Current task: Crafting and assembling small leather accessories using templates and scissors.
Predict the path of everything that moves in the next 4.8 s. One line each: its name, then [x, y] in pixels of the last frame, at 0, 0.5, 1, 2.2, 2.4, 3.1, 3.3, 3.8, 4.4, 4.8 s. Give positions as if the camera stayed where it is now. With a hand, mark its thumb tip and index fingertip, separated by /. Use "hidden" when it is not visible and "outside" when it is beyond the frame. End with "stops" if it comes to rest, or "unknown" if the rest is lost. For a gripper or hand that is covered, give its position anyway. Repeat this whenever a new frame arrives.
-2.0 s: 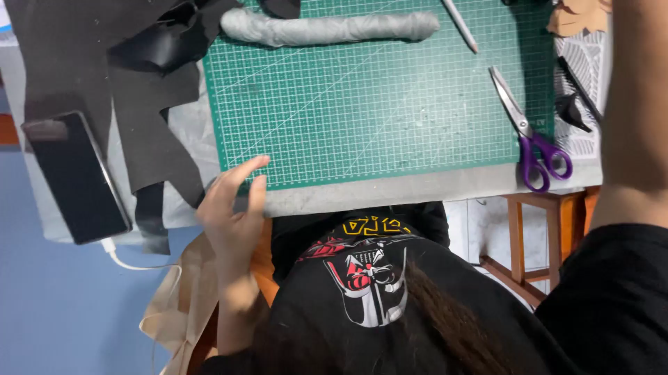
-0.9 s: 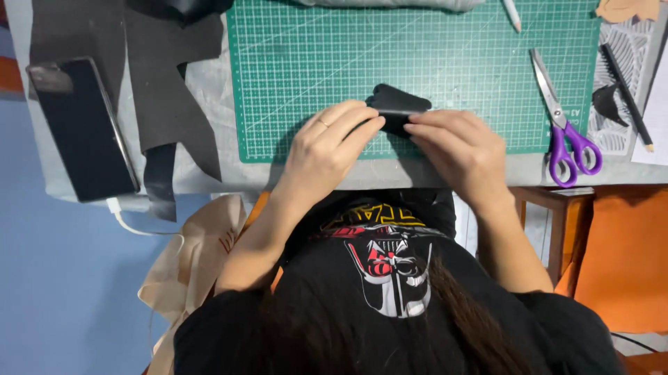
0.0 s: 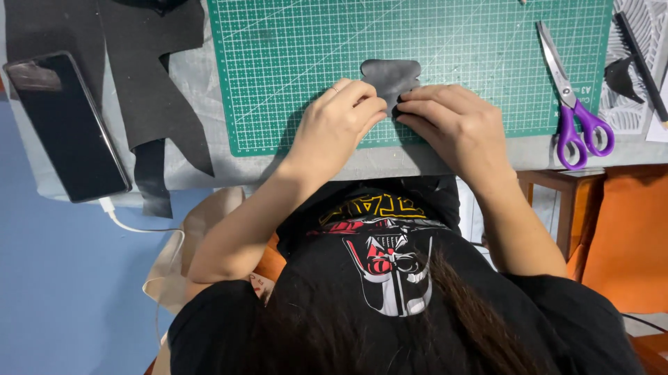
left hand: [386, 110]/[378, 111] [379, 99]/[378, 110] [385, 100]/[379, 105] [378, 96]/[378, 95] [368, 90]/[373, 100] [371, 90]/[378, 98] [372, 93]/[379, 93] [378, 92]/[379, 91] [381, 90]/[381, 87] [381, 90]/[381, 82]
right hand: [406, 113]/[407, 108] [407, 108]/[409, 102] [410, 100]/[408, 95] [410, 102]/[410, 86] [408, 100]/[411, 88] [411, 97]/[413, 87] [410, 92]/[414, 86] [412, 93]/[410, 86] [411, 90]/[413, 81] [413, 87]/[416, 76]

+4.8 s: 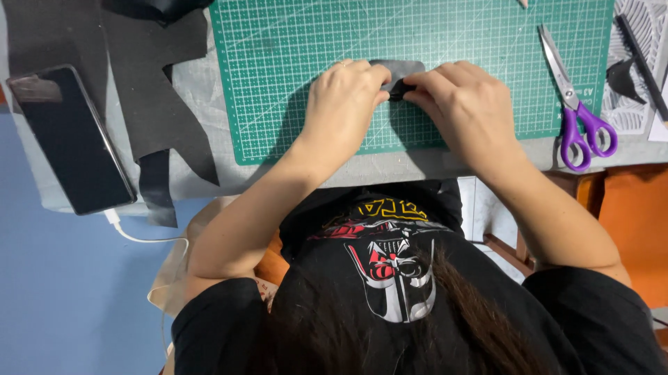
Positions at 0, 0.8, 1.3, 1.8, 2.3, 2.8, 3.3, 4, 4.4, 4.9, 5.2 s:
small black scalloped leather piece: [398, 79] [398, 76] [397, 77] [396, 80] [401, 81] [402, 93] [412, 90] stops
left hand: [381, 93]/[381, 85] [380, 82]/[379, 84] [382, 84]/[386, 68] [383, 80]/[382, 75] [400, 110]/[385, 88] [372, 106]/[387, 93] [396, 118]/[387, 113] [393, 99]/[390, 113] [396, 100]/[393, 112] [400, 108]/[398, 100] [395, 107]/[398, 98]
right hand: [413, 90]/[416, 79] [411, 83]/[412, 76] [414, 82]/[415, 68] [413, 80]/[415, 70] [423, 85]/[411, 62] [421, 122]/[411, 110] [420, 120]/[423, 111] [424, 111]/[426, 105] [426, 107]/[429, 105] [426, 109]/[429, 100] [425, 108]/[430, 96]

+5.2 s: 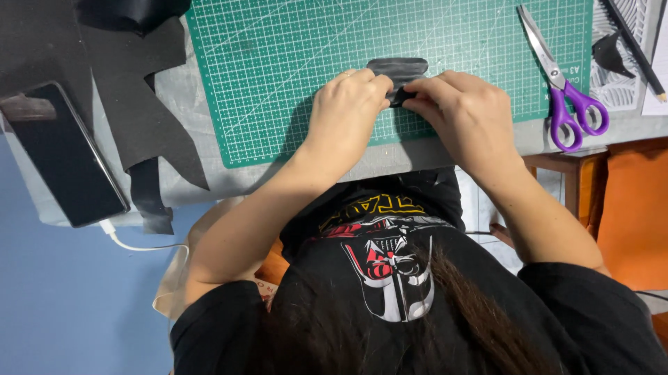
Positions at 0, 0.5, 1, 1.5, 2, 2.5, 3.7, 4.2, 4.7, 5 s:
left hand: [382, 100]/[384, 91] [371, 99]/[380, 97] [380, 95]/[384, 95] [383, 95]/[385, 84] [385, 87]/[384, 90] [384, 88]/[381, 91] [383, 87]/[384, 78] [393, 89]/[388, 85] [387, 109]/[389, 80] [401, 153]/[391, 88]
right hand: [412, 100]/[416, 87] [414, 94]/[418, 90] [413, 93]/[414, 88] [414, 93]/[414, 79] [414, 91]/[419, 87] [414, 91]/[417, 84] [417, 87]/[415, 73] [415, 89]/[417, 77] [414, 109]/[414, 73] [391, 150]/[401, 86]

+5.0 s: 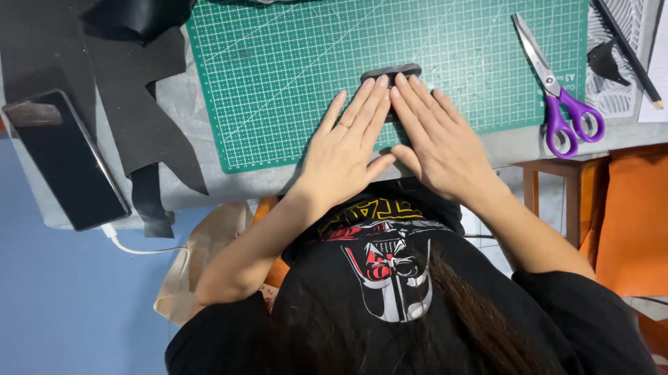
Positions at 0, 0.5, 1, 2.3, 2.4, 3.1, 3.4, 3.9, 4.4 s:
left hand: [398, 154]/[387, 90] [384, 162]/[387, 112] [378, 140]/[375, 123] [382, 103]/[380, 110] [379, 100]/[378, 113] [375, 96]/[381, 111] [369, 96]/[376, 111] [373, 95]/[378, 106] [367, 90]/[372, 105]
right hand: [387, 152]/[396, 88] [407, 155]/[401, 100] [412, 100]/[407, 77] [407, 109]/[407, 106] [406, 108]/[407, 105] [406, 106]/[407, 104] [411, 105]/[409, 103] [408, 108]/[407, 101] [405, 101]/[407, 94]

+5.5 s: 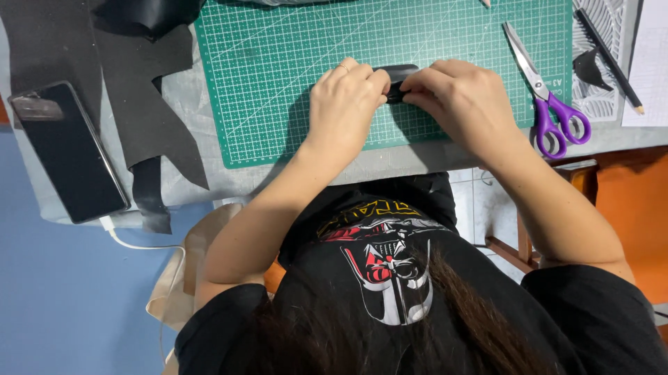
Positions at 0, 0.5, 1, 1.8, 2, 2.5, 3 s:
left hand: [382, 94]/[380, 92] [379, 90]/[382, 87] [377, 87]/[378, 91] [378, 87]/[380, 91] [382, 95]/[380, 91] [380, 91]/[381, 86] [395, 98]/[394, 89]

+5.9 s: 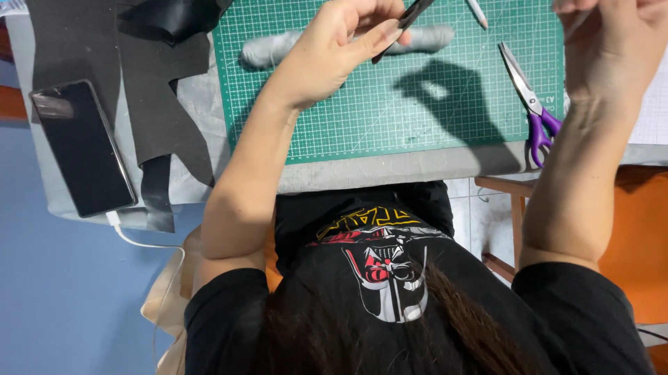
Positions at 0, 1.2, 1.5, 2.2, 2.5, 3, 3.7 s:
small black scalloped leather piece: [404, 23] [414, 21] [428, 42] [417, 56] [423, 58] [430, 60] [431, 79]
left hand: [397, 30]/[411, 13] [392, 27]/[399, 11] [407, 44]/[407, 35] [395, 51]/[404, 41] [404, 60]/[409, 49] [405, 57]/[420, 40] [408, 77]/[412, 70]

